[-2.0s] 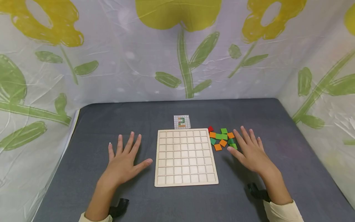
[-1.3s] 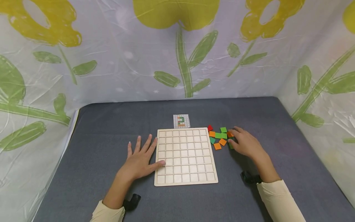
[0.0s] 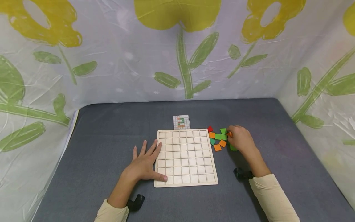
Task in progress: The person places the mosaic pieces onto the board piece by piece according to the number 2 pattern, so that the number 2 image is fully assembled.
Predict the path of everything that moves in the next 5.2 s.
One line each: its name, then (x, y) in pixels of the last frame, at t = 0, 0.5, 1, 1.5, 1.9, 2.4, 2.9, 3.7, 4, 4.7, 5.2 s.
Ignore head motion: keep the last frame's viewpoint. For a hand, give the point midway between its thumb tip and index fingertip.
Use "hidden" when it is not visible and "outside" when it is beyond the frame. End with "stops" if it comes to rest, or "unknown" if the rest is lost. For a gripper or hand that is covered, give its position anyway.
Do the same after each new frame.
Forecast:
orange square tile: (230, 134) (223, 132) (208, 132) (198, 136) (190, 139) (182, 139) (176, 141) stops
right hand: (225, 134) (218, 134) (203, 134) (193, 137) (188, 139) (180, 140) (174, 141) (171, 141) (172, 141) (196, 143) (220, 136)

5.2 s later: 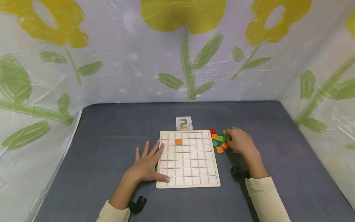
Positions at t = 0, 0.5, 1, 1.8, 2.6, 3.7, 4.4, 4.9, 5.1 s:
light green square tile: (226, 139) (227, 139) (225, 137) (211, 136) (200, 136) (188, 141) (185, 141) stops
right hand: (223, 138) (222, 139) (221, 138) (207, 137) (196, 138) (184, 142) (182, 142) (183, 144) (185, 149)

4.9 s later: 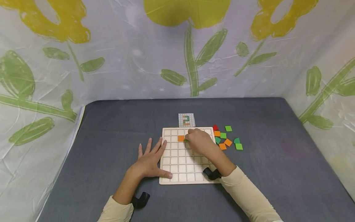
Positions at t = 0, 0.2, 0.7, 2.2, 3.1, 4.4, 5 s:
dark green quarter-circle tile: (218, 140) (218, 140) (218, 140) (219, 136) (207, 135) (194, 136) (194, 138)
right hand: (186, 141) (188, 146) (212, 138) (215, 138) (201, 137) (190, 139) (194, 145)

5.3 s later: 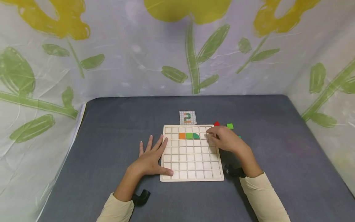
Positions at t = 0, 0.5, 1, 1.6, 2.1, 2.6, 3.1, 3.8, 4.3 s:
light green square tile: (227, 132) (226, 131) (224, 132) (219, 134) (212, 137) (205, 139) (199, 140) (197, 141) (197, 143)
right hand: (205, 136) (223, 132) (221, 134) (216, 136) (210, 139) (202, 141) (197, 143) (195, 144) (196, 149)

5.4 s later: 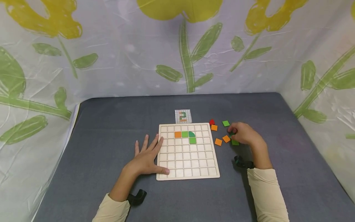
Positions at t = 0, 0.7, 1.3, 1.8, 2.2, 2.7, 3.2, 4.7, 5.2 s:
dark green quarter-circle tile: (232, 134) (230, 135) (230, 132) (225, 134) (217, 137) (206, 143) (197, 146) (193, 147) (193, 147)
light green square tile: (235, 142) (235, 142) (235, 142) (235, 142) (235, 142) (235, 142) (235, 142) hidden (228, 147)
right hand: (226, 135) (227, 133) (223, 134) (219, 135) (213, 140) (202, 144) (193, 147) unknown

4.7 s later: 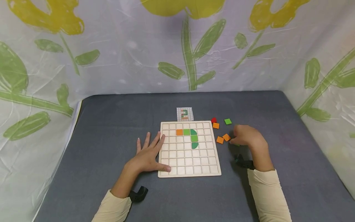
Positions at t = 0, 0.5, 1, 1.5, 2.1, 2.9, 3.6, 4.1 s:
orange square tile: (226, 138) (223, 136) (223, 133) (222, 130) (221, 131) (222, 127) stops
orange square tile: (220, 140) (218, 141) (217, 134) (217, 132) (216, 131) stops

